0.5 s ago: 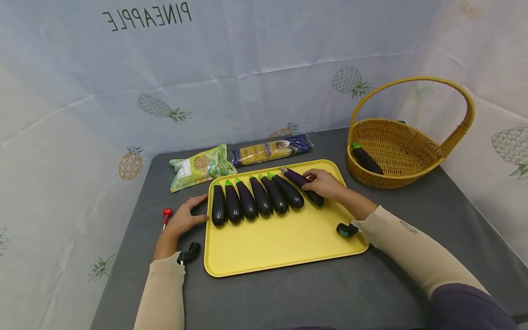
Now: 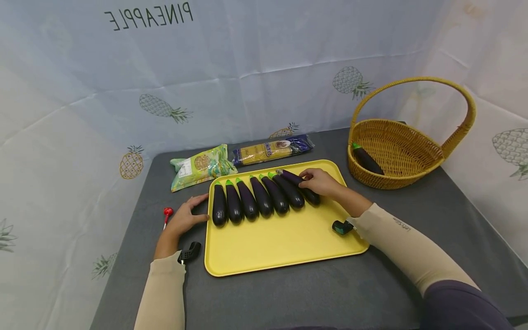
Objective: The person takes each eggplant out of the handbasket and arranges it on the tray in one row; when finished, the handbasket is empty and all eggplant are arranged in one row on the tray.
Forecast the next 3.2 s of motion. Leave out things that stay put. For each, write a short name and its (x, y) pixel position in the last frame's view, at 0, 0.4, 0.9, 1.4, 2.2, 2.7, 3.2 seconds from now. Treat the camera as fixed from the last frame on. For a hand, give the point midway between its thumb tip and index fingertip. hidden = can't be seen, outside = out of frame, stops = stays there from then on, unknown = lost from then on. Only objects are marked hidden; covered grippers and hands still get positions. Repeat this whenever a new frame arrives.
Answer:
purple eggplant with green stem: (367, 160) (367, 160) (367, 160) (368, 160) (383, 153) (348, 170) (323, 179)
right hand: (299, 181) (309, 176) (359, 146) (372, 163) (387, 151) (352, 171) (323, 178)

